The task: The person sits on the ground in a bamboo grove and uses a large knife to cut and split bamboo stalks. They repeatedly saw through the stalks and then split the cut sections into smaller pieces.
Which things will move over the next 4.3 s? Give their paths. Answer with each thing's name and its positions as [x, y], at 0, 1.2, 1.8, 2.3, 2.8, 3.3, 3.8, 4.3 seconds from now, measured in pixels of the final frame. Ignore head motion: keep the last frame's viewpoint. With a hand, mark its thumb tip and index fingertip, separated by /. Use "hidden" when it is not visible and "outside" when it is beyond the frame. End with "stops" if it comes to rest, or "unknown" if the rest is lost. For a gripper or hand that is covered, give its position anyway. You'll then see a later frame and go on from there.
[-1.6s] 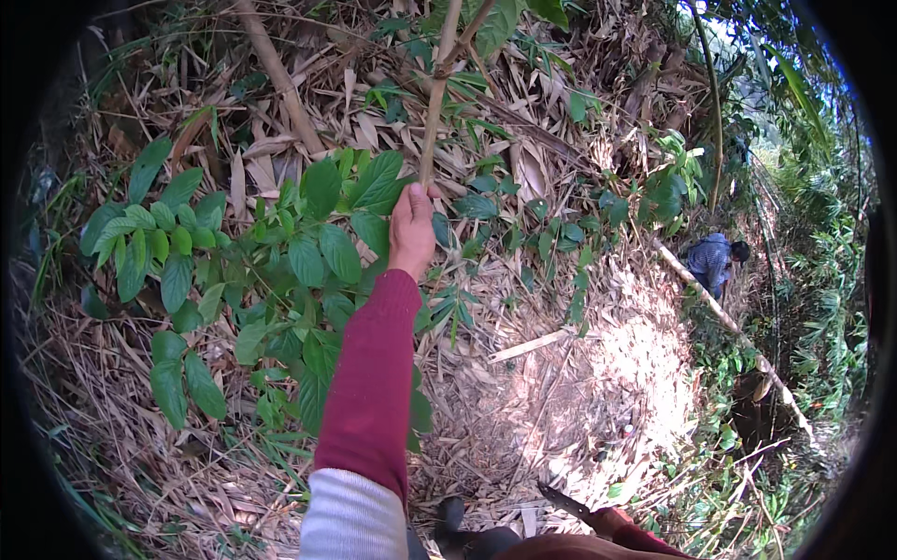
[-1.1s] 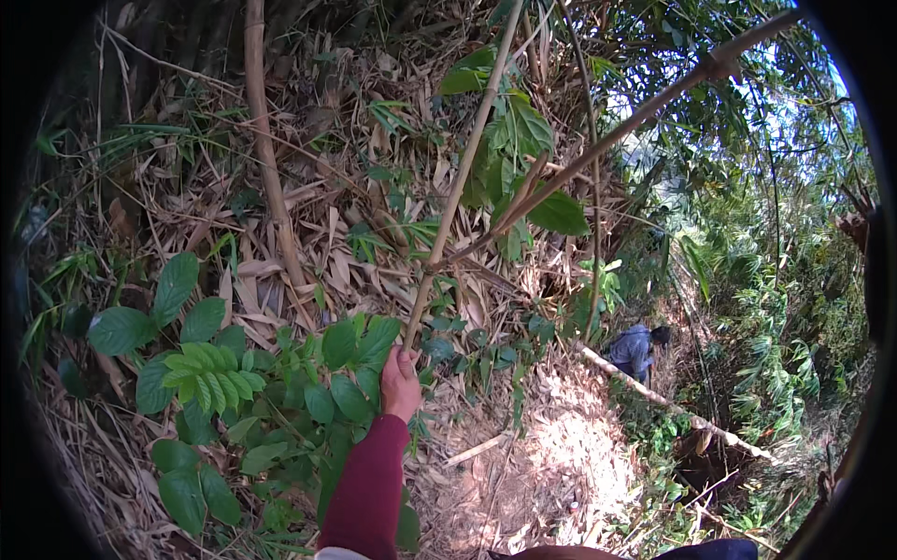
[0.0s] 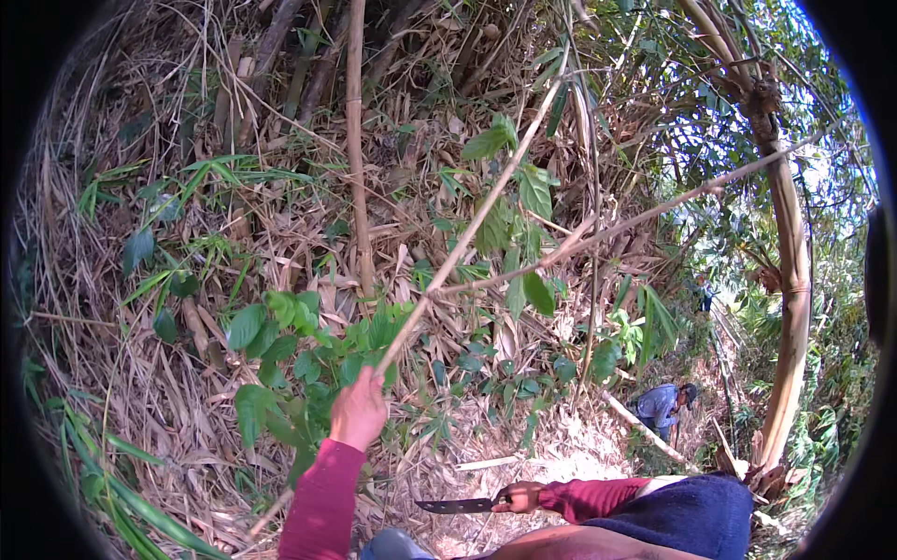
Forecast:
large knife with wooden handle: [465, 505] [478, 515] [372, 522] outside [432, 534] outside outside outside
thin bamboo stalk with side twigs: [476, 224] [461, 288] [335, 314] [249, 418] [251, 430] [248, 452] [93, 433] [188, 416]
left hand: [379, 382]/[372, 374] [369, 492]/[361, 493] [242, 518]/[234, 507] [217, 532]/[207, 522] outside/[208, 557] outside unknown
right hand: [491, 512]/[497, 503] [484, 531]/[492, 527] [391, 533]/[402, 525] outside/[399, 553] [454, 538]/[466, 533] outside outside outside

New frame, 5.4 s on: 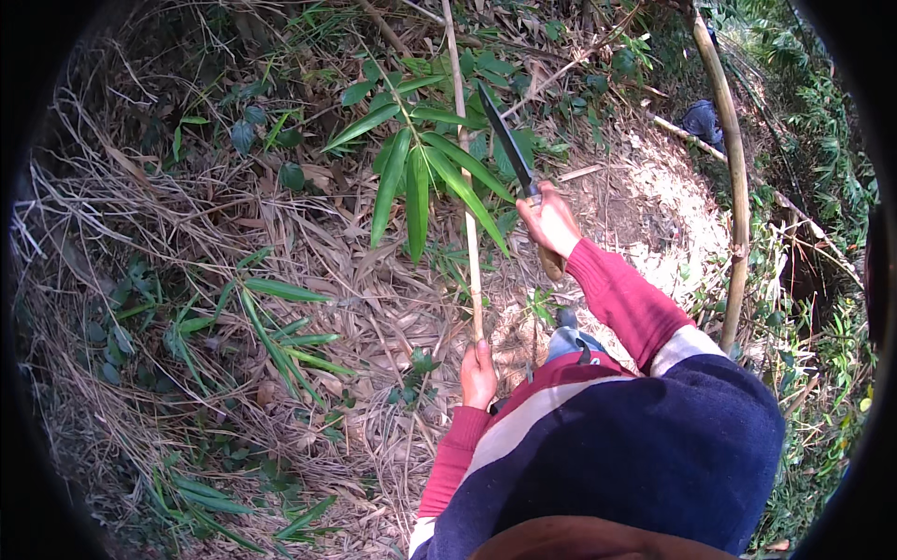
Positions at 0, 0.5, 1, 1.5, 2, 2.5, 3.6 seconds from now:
large knife with wooden handle: [519, 165] [575, 88] [501, 188] [533, 181] [510, 227] [514, 198] [447, 282]
thin bamboo stalk with side twigs: [464, 147] [451, 151] [427, 175] [462, 162] [466, 195] [450, 180] [404, 340]
left hand: [481, 346]/[483, 354] [482, 345]/[482, 358] [456, 375]/[459, 387] [473, 365]/[482, 382] [472, 409]/[480, 424] [459, 402]/[466, 412] outside
right hand: [519, 196]/[534, 188] [574, 36]/[574, 43] [502, 220]/[510, 225] [544, 190]/[544, 182] [507, 247]/[509, 255] [503, 229]/[505, 232] [425, 244]/[429, 252]

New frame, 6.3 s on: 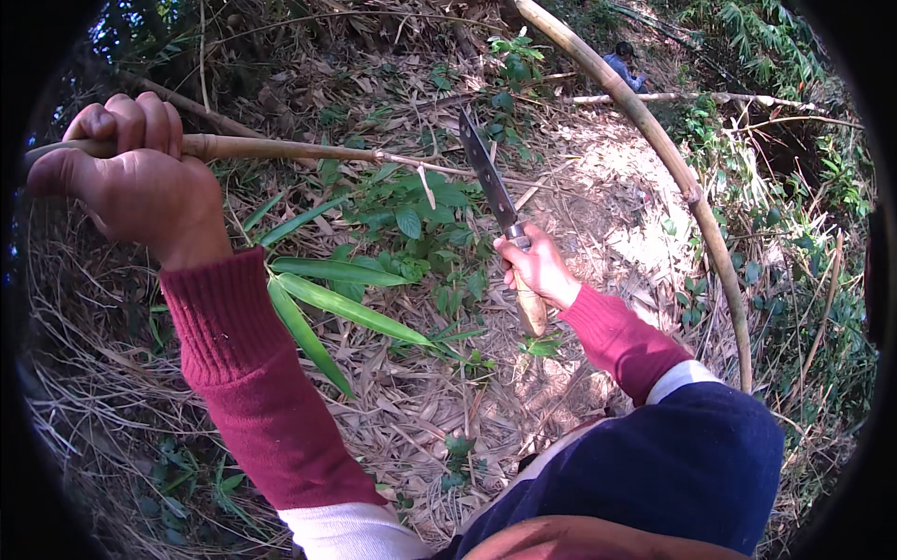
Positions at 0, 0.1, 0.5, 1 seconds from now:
large knife with wooden handle: [503, 207] [494, 210] [487, 184] [482, 137]
thin bamboo stalk with side twigs: [329, 151] [301, 143] [274, 51] hidden
right hand: [495, 243]/[505, 243] [489, 250]/[497, 251] [470, 231]/[480, 229] [466, 171]/[481, 167]

